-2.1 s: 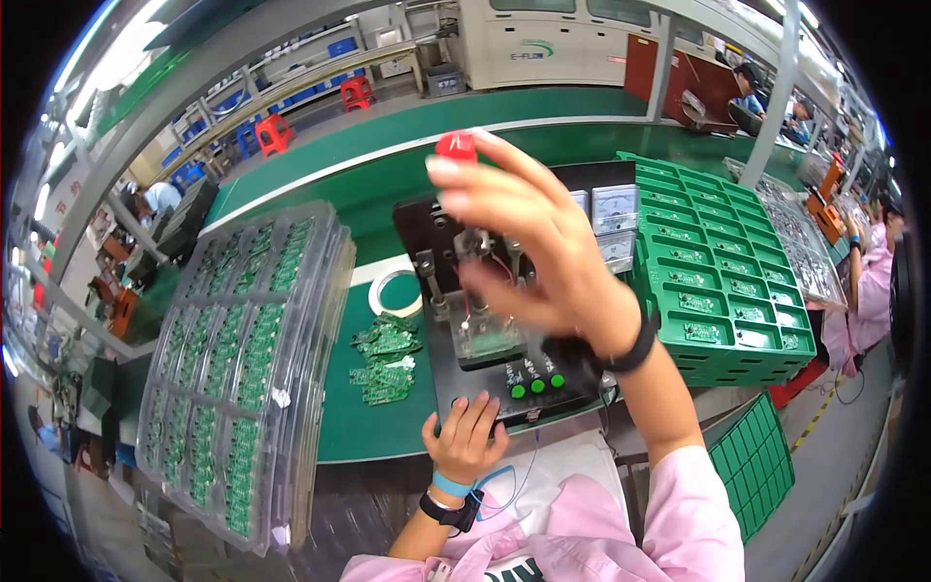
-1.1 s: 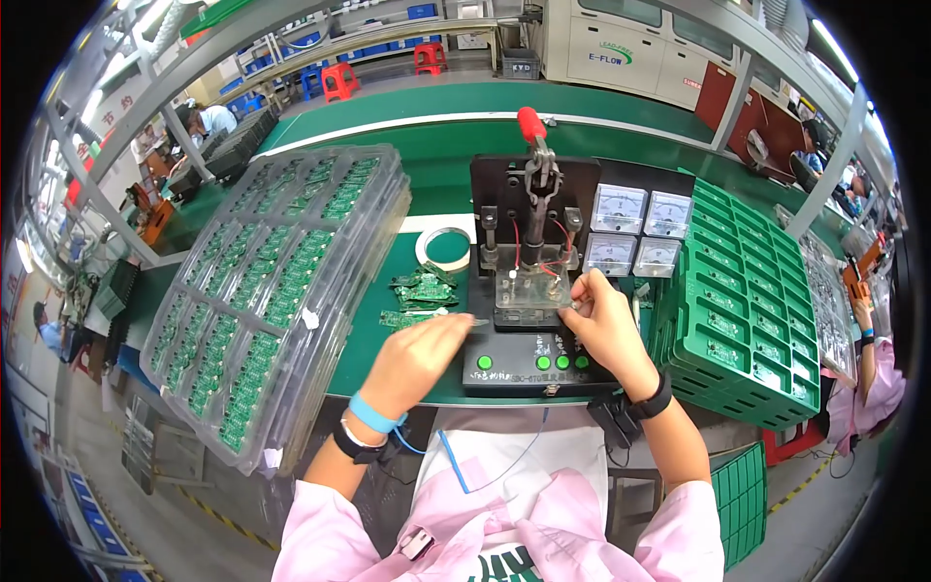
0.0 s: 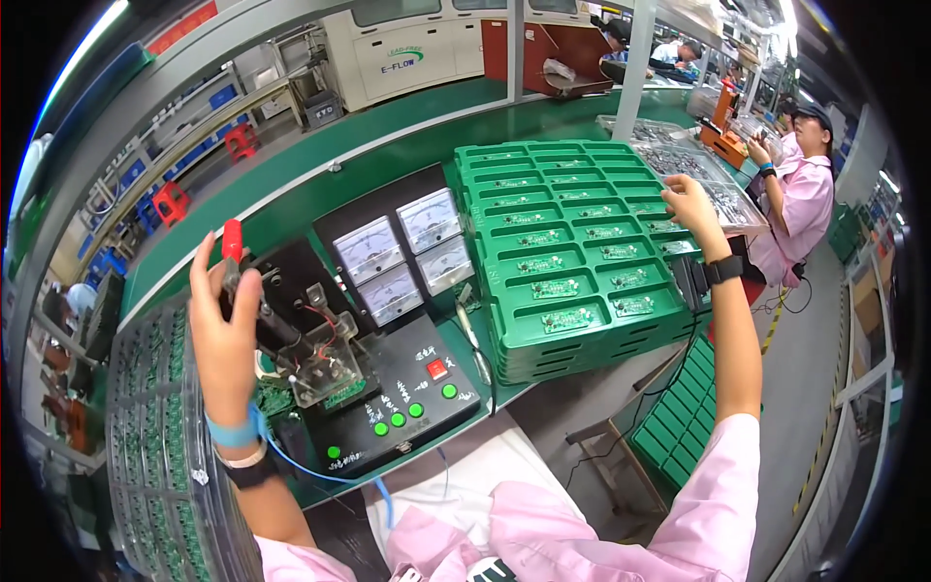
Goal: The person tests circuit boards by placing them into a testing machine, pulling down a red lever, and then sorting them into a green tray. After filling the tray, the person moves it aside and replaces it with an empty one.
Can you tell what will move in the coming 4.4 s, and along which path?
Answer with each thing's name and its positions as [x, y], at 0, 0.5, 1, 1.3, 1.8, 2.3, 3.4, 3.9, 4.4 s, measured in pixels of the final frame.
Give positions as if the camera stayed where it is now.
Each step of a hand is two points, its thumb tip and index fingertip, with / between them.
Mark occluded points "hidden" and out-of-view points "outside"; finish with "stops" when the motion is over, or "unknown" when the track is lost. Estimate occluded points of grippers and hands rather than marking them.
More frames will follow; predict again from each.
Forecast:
red clamp lever: [233, 240] [288, 360] [288, 360] [288, 360] [253, 261] [256, 221] stops
small green circuit board: [343, 393] [343, 393] [343, 393] [343, 393] [343, 393] [343, 393] [469, 405] [503, 412] [548, 309]
small green circuit board: hidden hidden hidden hidden hidden [296, 434] [370, 372] [366, 375] [360, 380]
left hand: [270, 293]/[219, 247] [345, 447]/[297, 410] [334, 446]/[300, 412] [345, 448]/[312, 423] [347, 448]/[317, 420] [291, 433]/[285, 424] [384, 411]/[366, 373] [420, 434]/[363, 373] [353, 369]/[294, 309]
right hand: [654, 197]/[655, 189] [460, 443]/[419, 419] [416, 451]/[405, 428] [373, 431]/[346, 401] [280, 396]/[230, 338] [379, 355]/[376, 341] [500, 393]/[500, 374] [545, 389]/[538, 374] [662, 160]/[659, 158]

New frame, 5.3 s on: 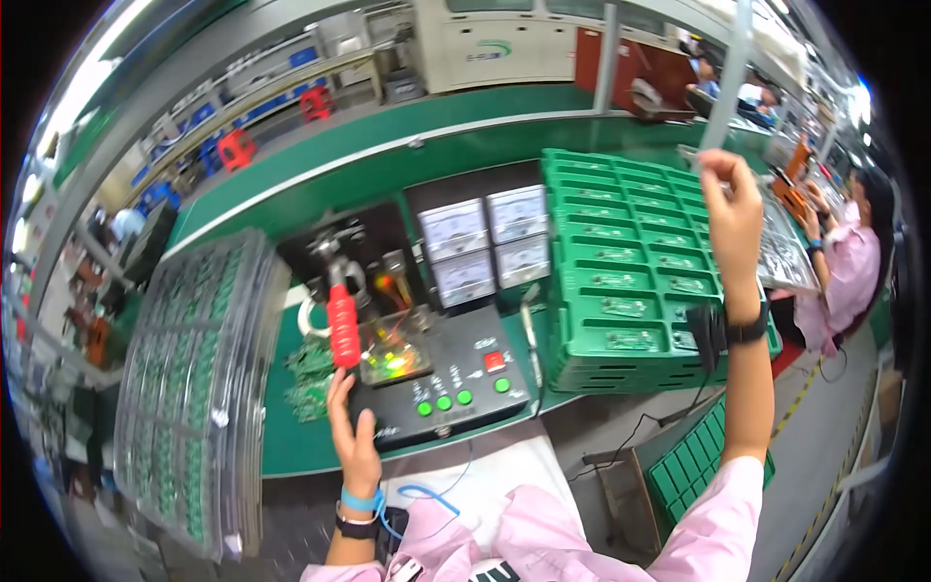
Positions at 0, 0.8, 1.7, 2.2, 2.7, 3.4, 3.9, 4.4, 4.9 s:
red clamp lever: [343, 327] [343, 327] [290, 175] [312, 197] stops
small green circuit board: [396, 371] [396, 371] [396, 371] [384, 371] [395, 365] [681, 210] [698, 185] hidden hidden
small green circuit board: hidden hidden hidden [319, 400] [374, 395] [392, 367] stops
left hand: [364, 413]/[345, 378] [374, 424]/[343, 391] [386, 420]/[363, 389] [317, 399]/[314, 388] [359, 410]/[361, 392] [414, 407]/[400, 376] [348, 281]/[301, 207] [363, 428]/[349, 385] [367, 418]/[345, 365]
right hand: [694, 180]/[692, 170] [419, 410]/[401, 380] [327, 268]/[301, 234] [428, 356]/[430, 346] [420, 351]/[429, 334] [700, 202]/[703, 193] [704, 191]/[702, 185] [485, 432]/[458, 407] [460, 445]/[443, 423]

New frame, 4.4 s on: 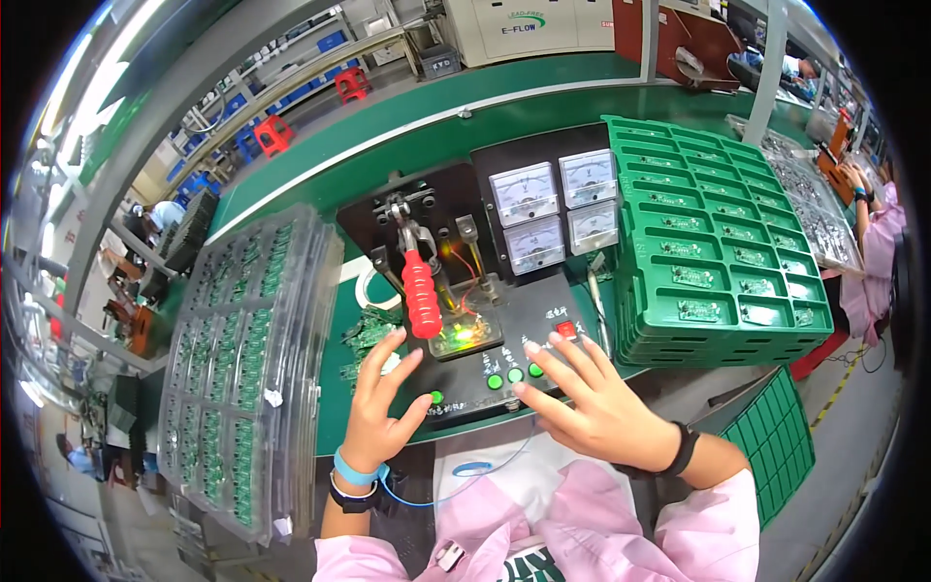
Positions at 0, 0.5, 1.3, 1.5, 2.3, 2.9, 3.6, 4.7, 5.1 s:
red clamp lever: [420, 295] [420, 295] [420, 295] [420, 295] [420, 295] [420, 295] [385, 142] [390, 144] [458, 286]
small green circuit board: [467, 342] [467, 342] [467, 342] [457, 340] [683, 202] [736, 125] hidden hidden hidden
small green circuit board: hidden hidden [374, 385] [377, 386] [366, 402] [478, 352] [470, 334] [464, 340] [464, 340]
left hand: [430, 401]/[418, 356] [434, 391]/[412, 334] [374, 387]/[369, 375] [373, 387]/[368, 378] [362, 406]/[360, 398] [454, 379]/[472, 353] [517, 437]/[528, 360] [503, 447]/[523, 389] [434, 380]/[408, 349]
right hand: [560, 405]/[537, 379] [530, 418]/[514, 395] [498, 212]/[494, 192] [494, 327]/[494, 312] [690, 190]/[694, 176] [755, 135]/[752, 125] [370, 156]/[393, 125] [387, 231]/[379, 160] [531, 408]/[532, 374]

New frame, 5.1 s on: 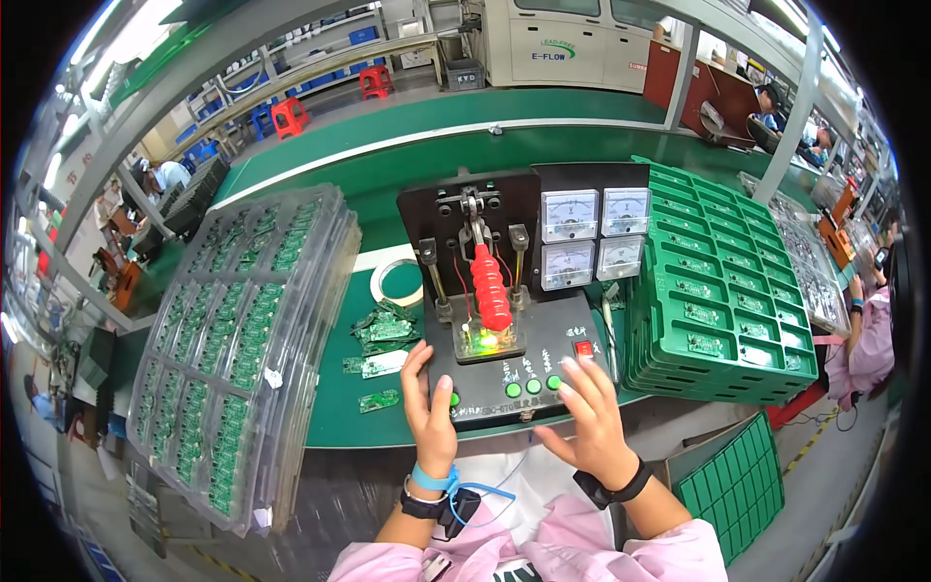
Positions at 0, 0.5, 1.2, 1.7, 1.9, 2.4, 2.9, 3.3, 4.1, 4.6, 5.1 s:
red clamp lever: [490, 288] [490, 288] [477, 136] [453, 143] [453, 143] [453, 143] [453, 143] [453, 143] [478, 290] [457, 144] [457, 144]
small green circuit board: [490, 348] [490, 348] [490, 348] [487, 343] [488, 341] [548, 343] [645, 391] [783, 187] hidden hidden hidden
small green circuit board: [378, 400] [378, 400] [378, 400] [381, 403] [386, 400] [413, 374] [497, 344] [473, 346] [490, 343] stops
left hand: [447, 382]/[423, 348] [451, 402]/[422, 357] [457, 401]/[432, 361] [382, 411]/[382, 398] [387, 412]/[386, 398] [405, 387]/[408, 371] [500, 385]/[500, 348] [511, 410]/[498, 359] [492, 413]/[491, 352] [437, 396]/[431, 357] [448, 401]/[441, 335]
right hand: [541, 419]/[552, 385] [530, 429]/[531, 399] [471, 286]/[430, 208] [533, 334]/[532, 319] [515, 340]/[518, 321] [558, 350]/[562, 329] [659, 406]/[663, 381] [786, 197]/[786, 191] [702, 263]/[700, 230] [528, 428]/[526, 407] [493, 358]/[510, 309]

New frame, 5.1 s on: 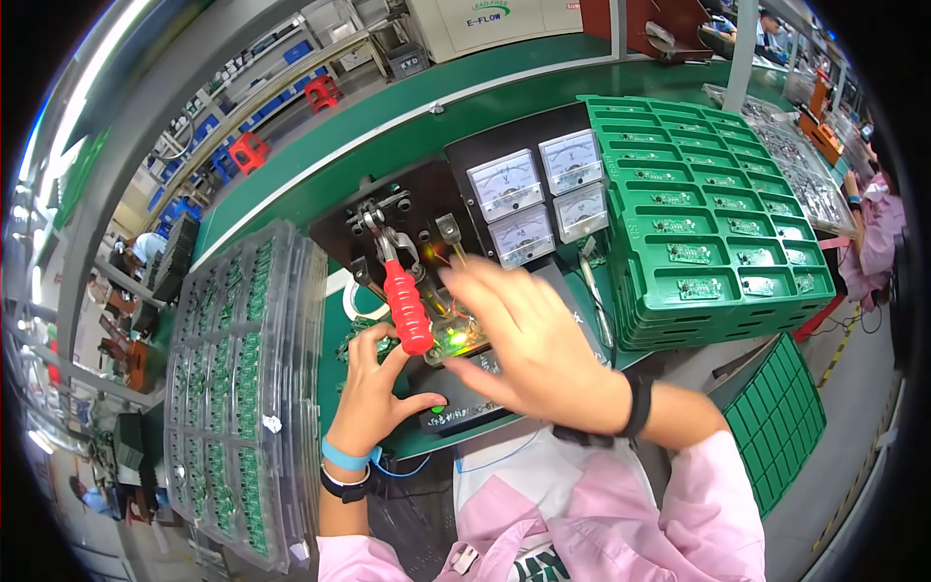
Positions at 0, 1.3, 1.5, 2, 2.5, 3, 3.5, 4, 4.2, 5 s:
red clamp lever: [407, 308] [407, 308] [407, 308] [407, 308] [407, 308] [360, 139] [359, 141] [420, 303] stops
small green circuit board: [457, 346] [539, 290] [648, 124] [702, 64] hidden hidden hidden hidden hidden hidden
small green circuit board: hidden [372, 385] [380, 382] [390, 384] [452, 349] [462, 336] [456, 335] [460, 344] stops
left hand: [444, 403]/[419, 341] [375, 396]/[374, 386] [375, 393]/[376, 382] [380, 402]/[388, 380] [477, 385]/[484, 353] [458, 370]/[470, 338] [504, 380]/[477, 327] [481, 418]/[463, 391] [479, 416]/[462, 391] [489, 412]/[450, 395]
right hand: [462, 362]/[462, 310] [567, 285]/[573, 263] [658, 110]/[663, 108] [693, 72]/[705, 62] [394, 173]/[387, 119] [344, 167]/[351, 145] [340, 170]/[355, 145] [509, 412]/[499, 396] [553, 398]/[549, 385] [493, 386]/[469, 349]

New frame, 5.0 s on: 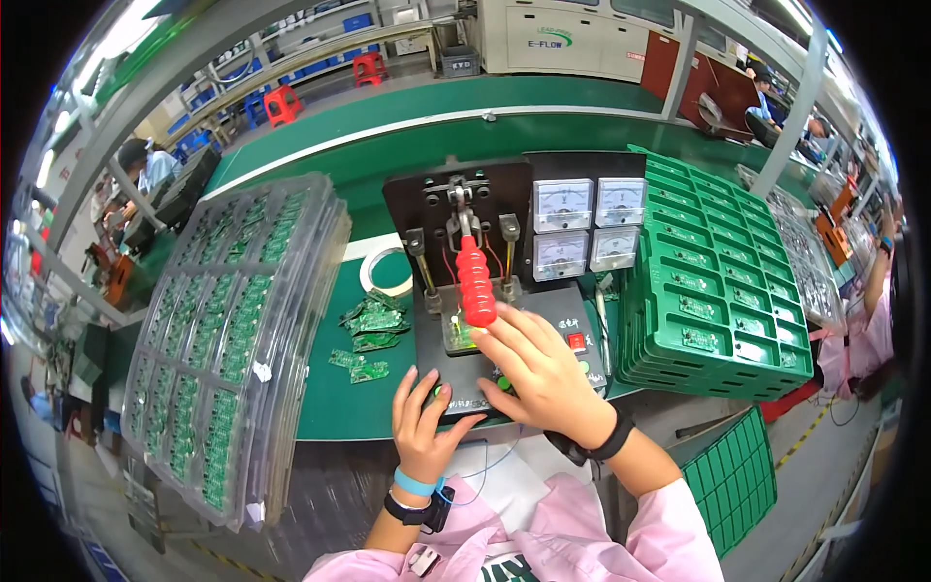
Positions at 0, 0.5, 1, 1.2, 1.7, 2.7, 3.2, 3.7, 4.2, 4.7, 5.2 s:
red clamp lever: [474, 284] [465, 139] [442, 134] [442, 134] [442, 134] [442, 134] [442, 134] [440, 309] stops
small green circuit board: [474, 340] [474, 340] [474, 340] [474, 340] [474, 340] [622, 365] [680, 189] hidden hidden hidden hidden
small green circuit board: [370, 372] [370, 372] [370, 372] [370, 372] [370, 372] [479, 345] [485, 334] stops
left hand: [477, 413]/[447, 388] [478, 413]/[450, 390] [462, 417]/[444, 391] [450, 418]/[438, 395] [356, 378]/[354, 368] [480, 373]/[491, 349] [515, 407]/[522, 342] [475, 388]/[448, 310] [429, 397]/[423, 358] [431, 400]/[427, 327] [437, 422]/[434, 382]
right hand: [493, 386]/[483, 345] [461, 284]/[441, 224] [739, 432]/[755, 426] [673, 489]/[685, 490] [545, 404]/[549, 392] [632, 381]/[644, 364] [686, 174]/[683, 173] [634, 361]/[632, 335] [523, 423]/[514, 396] [494, 372]/[495, 312] [613, 303]/[632, 287]

